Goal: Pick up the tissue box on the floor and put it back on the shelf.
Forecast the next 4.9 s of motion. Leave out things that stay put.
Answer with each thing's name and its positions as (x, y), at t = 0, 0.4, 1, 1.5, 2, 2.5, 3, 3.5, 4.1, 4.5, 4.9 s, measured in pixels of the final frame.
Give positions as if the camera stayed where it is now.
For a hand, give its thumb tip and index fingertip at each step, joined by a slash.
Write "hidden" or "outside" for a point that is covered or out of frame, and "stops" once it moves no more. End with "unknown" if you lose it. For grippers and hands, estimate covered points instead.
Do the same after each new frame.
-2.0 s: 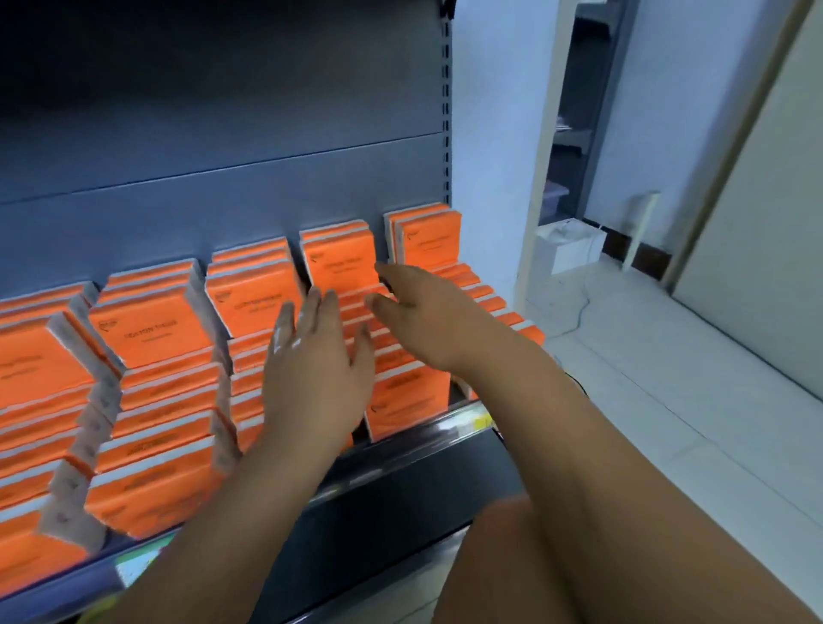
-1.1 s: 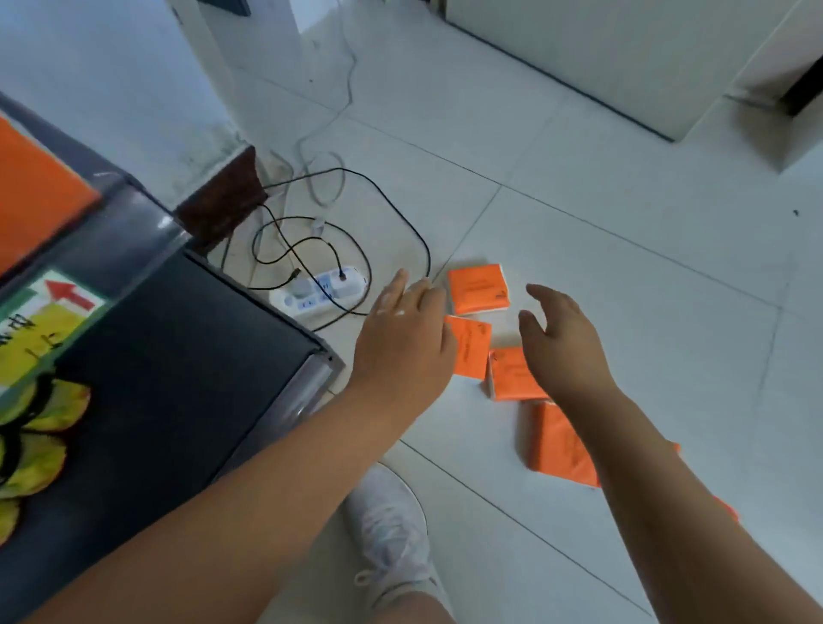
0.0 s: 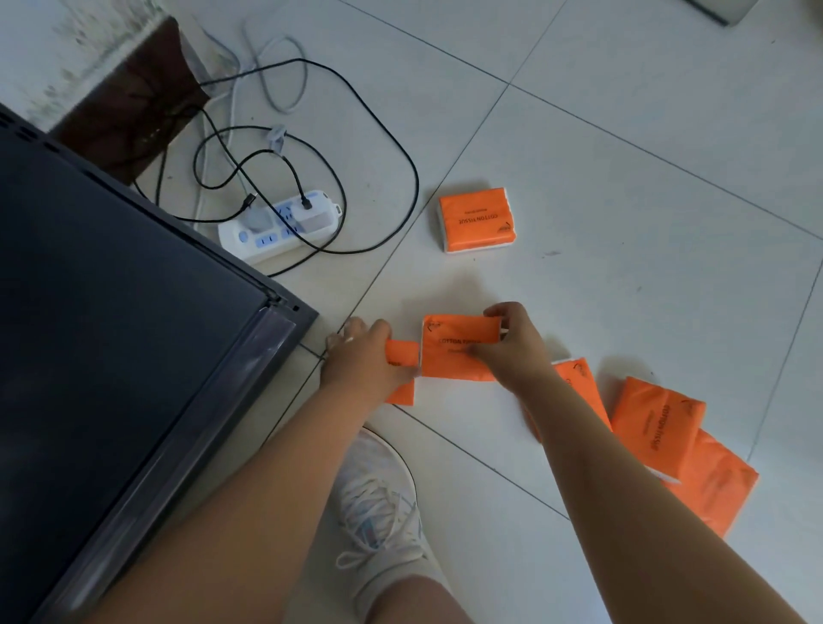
orange tissue pack: (460, 347) (454, 336) (327, 268) hidden hidden hidden hidden hidden hidden hidden hidden
orange tissue pack: (399, 369) (374, 373) (132, 444) hidden hidden hidden hidden hidden hidden hidden hidden
left hand: (419, 370)/(389, 347) (351, 375)/(347, 335) (56, 474)/outside unknown
right hand: (472, 349)/(486, 314) (480, 336)/(482, 302) (427, 239)/(420, 74) unknown

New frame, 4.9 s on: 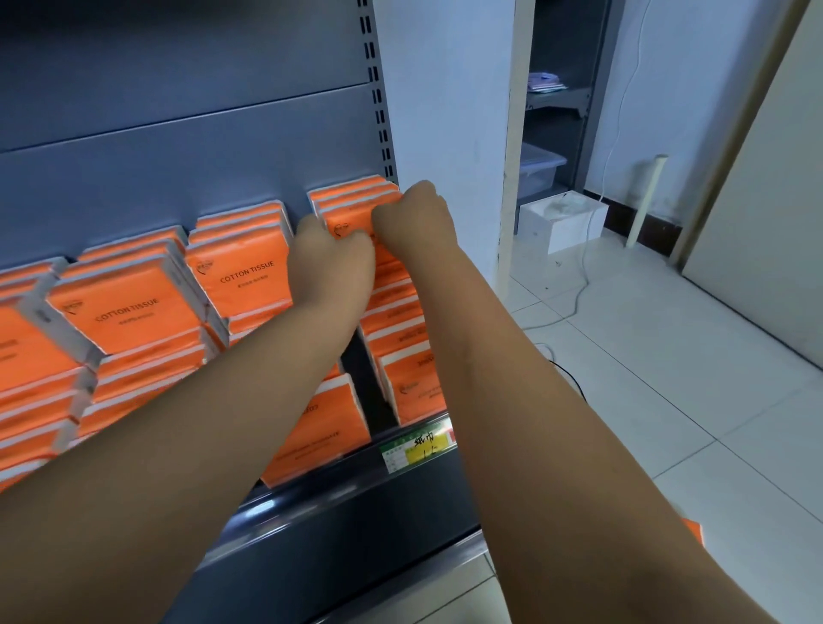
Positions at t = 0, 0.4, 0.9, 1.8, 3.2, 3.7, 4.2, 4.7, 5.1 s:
orange tissue pack: (418, 383) (418, 383) (456, 434) (492, 617) (560, 507) (466, 313) (433, 347) (436, 365) (450, 364)
left hand: (348, 244)/(341, 242) (398, 285)/(395, 286) (613, 442)/(561, 367) outside/(462, 603) (549, 525)/(555, 504) (448, 365)/(452, 332) (389, 304)/(425, 339) (414, 355)/(415, 377) (428, 352)/(425, 361)
right hand: (391, 216)/(400, 206) (421, 189)/(437, 192) (715, 503)/(725, 466) (540, 604)/(539, 587) (622, 519)/(618, 485) (535, 306)/(525, 283) (476, 319)/(476, 326) (472, 335)/(481, 343) (468, 342)/(478, 345)

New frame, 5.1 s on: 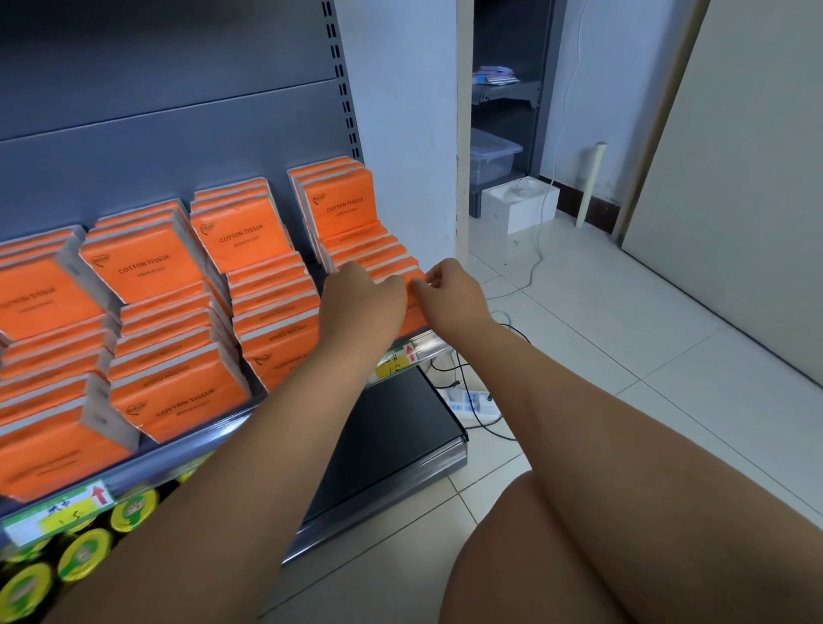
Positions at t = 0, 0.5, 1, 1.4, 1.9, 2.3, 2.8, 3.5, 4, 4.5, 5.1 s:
orange tissue pack: (410, 309) (393, 311) stops
orange tissue pack: (600, 456) (600, 456) (600, 456) (600, 456) (589, 479) (558, 504) (549, 509) (419, 424) (303, 365) (192, 284) (217, 266)
orange tissue pack: outside outside outside outside (626, 615) (601, 590) (595, 560) (516, 422) (435, 330) (343, 191) (345, 205)
left hand: (385, 277)/(384, 286) (499, 306)/(476, 272) (607, 399)/(593, 366) (599, 464)/(599, 440) (575, 485)/(574, 480) (550, 503)/(566, 468) (554, 493)/(547, 475) (411, 439)/(409, 414) (277, 375)/(269, 339) (168, 296)/(142, 279) (190, 283)/(180, 260)
right hand: (418, 278)/(427, 282) (517, 305)/(529, 280) (708, 522)/(727, 498) (691, 616)/(707, 597) (632, 620)/(654, 621) (605, 597)/(621, 581) (605, 576)/(605, 549) (527, 418)/(509, 389) (451, 314)/(426, 286) (360, 175)/(343, 155) (359, 191)/(343, 168)

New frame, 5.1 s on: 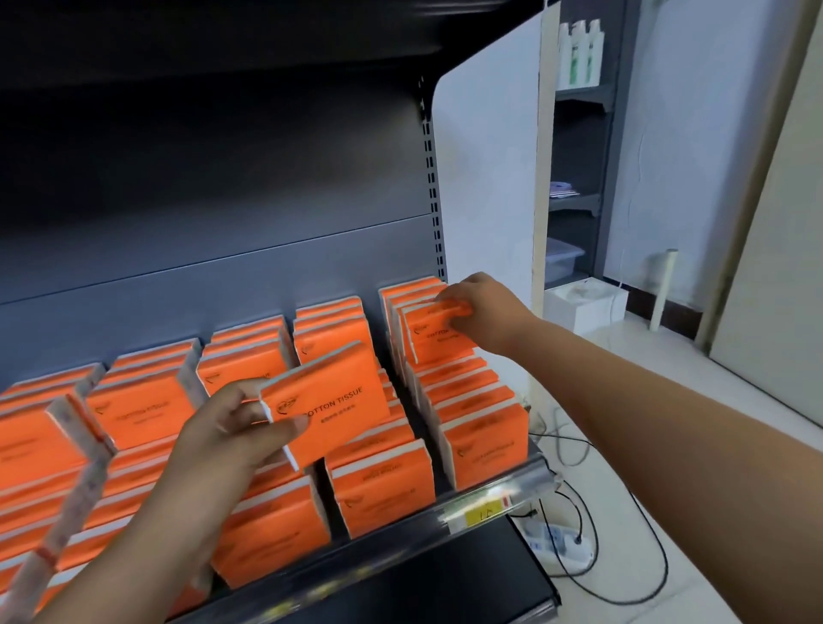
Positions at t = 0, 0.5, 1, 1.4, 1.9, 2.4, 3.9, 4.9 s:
orange tissue pack: (327, 404) (327, 392) (334, 390) (342, 382) (347, 362) (336, 366) hidden hidden
left hand: (302, 424)/(296, 400) (306, 409)/(302, 386) (315, 407)/(305, 387) (326, 391)/(297, 374) (318, 377)/(305, 362) (302, 369)/(311, 362) outside outside
right hand: (455, 319)/(439, 296) (445, 324)/(431, 295) (439, 319)/(422, 304) (401, 309)/(405, 341) (371, 324)/(363, 347) (353, 339)/(350, 359) outside outside

